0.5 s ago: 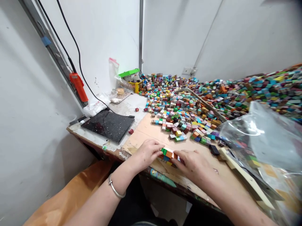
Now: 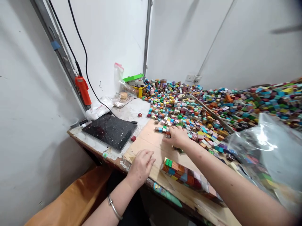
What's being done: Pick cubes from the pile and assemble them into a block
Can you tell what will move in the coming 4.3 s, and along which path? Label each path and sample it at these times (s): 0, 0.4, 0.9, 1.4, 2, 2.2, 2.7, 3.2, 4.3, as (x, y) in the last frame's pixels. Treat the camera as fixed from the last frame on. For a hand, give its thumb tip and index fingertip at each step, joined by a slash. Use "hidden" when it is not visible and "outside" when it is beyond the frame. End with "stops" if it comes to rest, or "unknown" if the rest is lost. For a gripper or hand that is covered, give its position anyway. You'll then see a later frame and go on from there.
gray and orange cube strip: (168, 132) (168, 133) (197, 148) (195, 163) (186, 158) (185, 154) (176, 163) (179, 162) hidden
green, blue and white cube strip: hidden hidden (186, 149) (186, 149) (186, 149) (186, 149) (186, 149) (186, 149) (207, 153)
left hand: (153, 159)/(155, 152) (153, 161)/(156, 154) (152, 162)/(155, 154) (151, 159)/(154, 153) (155, 162)/(156, 152) (166, 176)/(161, 149) (170, 176)/(176, 158) (175, 178)/(183, 161) (178, 181)/(184, 163)
right hand: (164, 139)/(169, 131) (165, 142)/(166, 130) (187, 150)/(193, 144) (203, 163)/(196, 153) (189, 161)/(189, 158) (188, 160)/(189, 158) (185, 166)/(178, 162) (181, 176)/(178, 160) (199, 156)/(202, 152)

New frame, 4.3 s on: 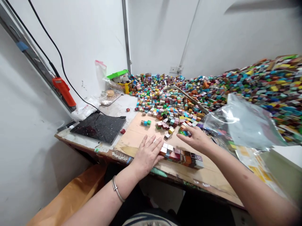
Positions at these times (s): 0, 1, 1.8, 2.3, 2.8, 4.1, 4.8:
green, blue and white cube strip: (184, 132) (175, 153) (176, 154) (176, 154) (176, 154) (176, 154) (176, 169)
short gray cube strip: (168, 135) (168, 135) (168, 135) (168, 134) (183, 139) (179, 149) (181, 150)
right hand: (178, 135)/(182, 133) (179, 157)/(177, 153) (172, 130)/(173, 132) (167, 135)/(174, 133) (177, 138)/(182, 140) (180, 150)/(178, 146) (179, 173)/(178, 166)

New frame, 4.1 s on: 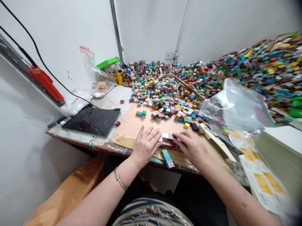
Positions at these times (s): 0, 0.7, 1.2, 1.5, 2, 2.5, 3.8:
green, blue and white cube strip: (168, 158) (171, 156) (171, 142) stops
yellow cube: (187, 126) (187, 126) (187, 126) (187, 126) (187, 127) (183, 145) (182, 144)
right hand: (176, 138)/(173, 135) (174, 160)/(173, 153) (176, 145)/(176, 138) (178, 143)/(177, 138) (187, 126)/(189, 128) (187, 146)/(186, 145) unknown

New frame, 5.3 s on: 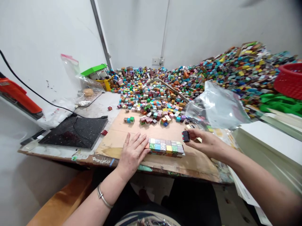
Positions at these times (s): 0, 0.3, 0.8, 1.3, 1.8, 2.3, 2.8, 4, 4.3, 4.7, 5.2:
long multicolored cube block: (159, 148) (159, 148) (159, 148) (160, 150) (158, 148) (153, 150) stops
black cube pair: (186, 136) (187, 147) (185, 149) (183, 150) stops
teal, gray and maroon cube cluster: hidden hidden hidden hidden hidden hidden (157, 114) (145, 119) (145, 127) (146, 137) (143, 138)
brown cube pair: hidden hidden hidden hidden hidden hidden hidden (127, 123) (125, 126) (123, 129) (122, 132)
left hand: (147, 151)/(149, 139) (147, 151)/(150, 139) (147, 152)/(150, 139) (141, 155)/(130, 138) (140, 155)/(134, 139) (148, 159)/(147, 140) (147, 158)/(147, 141) (133, 128)/(134, 121) (129, 125)/(129, 116) (130, 135)/(134, 126) (122, 136)/(123, 126)
right hand: (186, 142)/(182, 136) (190, 151)/(185, 146) (185, 154)/(182, 147) (183, 159)/(184, 137) (177, 159)/(185, 140) (173, 135)/(176, 122) (155, 117)/(157, 115) (141, 125)/(140, 121) (142, 134)/(142, 121) (144, 141)/(142, 130) (142, 143)/(144, 132)

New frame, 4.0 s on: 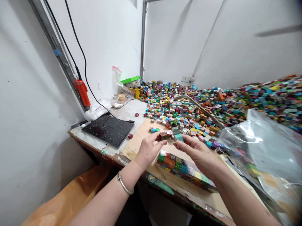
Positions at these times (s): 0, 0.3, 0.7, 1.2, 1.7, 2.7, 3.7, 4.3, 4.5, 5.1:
teal, gray and maroon cube cluster: (177, 135) (176, 144) (173, 153) (170, 154) (170, 155) (170, 155) hidden hidden hidden hidden
brown cube pair: (165, 136) (160, 137) (155, 139) (150, 140) stops
bright green cube pair: (158, 130) (158, 130) (158, 130) (158, 130) (158, 130) (161, 142) (165, 152) (164, 152) (163, 151) hidden
pale gray cube: hidden hidden hidden hidden hidden (156, 144) (161, 156) (160, 160) (146, 151) (143, 143)
left hand: (166, 141)/(166, 134) (162, 137)/(160, 127) (162, 148)/(164, 139) (147, 144)/(149, 134) (151, 139)/(152, 131) (155, 150)/(157, 138) (165, 165)/(160, 157) (162, 167)/(158, 161) (147, 156)/(145, 151) (169, 169)/(174, 148)
right hand: (177, 141)/(173, 135) (175, 150)/(174, 136) (173, 158)/(171, 145) (171, 159)/(173, 148) (156, 132)/(156, 127) (166, 141)/(164, 135) (169, 158)/(164, 146) (170, 161)/(162, 149) (172, 160)/(162, 149) (172, 164)/(172, 147)

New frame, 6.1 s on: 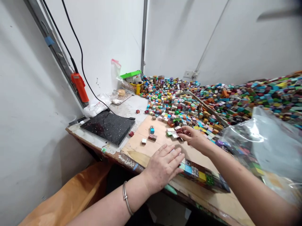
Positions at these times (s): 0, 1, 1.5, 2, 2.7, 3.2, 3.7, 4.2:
brown cube pair: (152, 137) (152, 137) (152, 137) (152, 137) (152, 137) (152, 137) (152, 137) (178, 135)
dark red patterned cube cluster: (181, 131) (196, 162) (197, 160) (199, 165) (193, 162) (194, 163) (191, 162) (191, 162)
right hand: (179, 133)/(178, 132) (196, 167)/(188, 156) (202, 161)/(191, 151) (199, 168)/(191, 155) (189, 162)/(186, 158) (193, 165)/(190, 153) (155, 137)/(155, 133) (179, 138)/(177, 135)

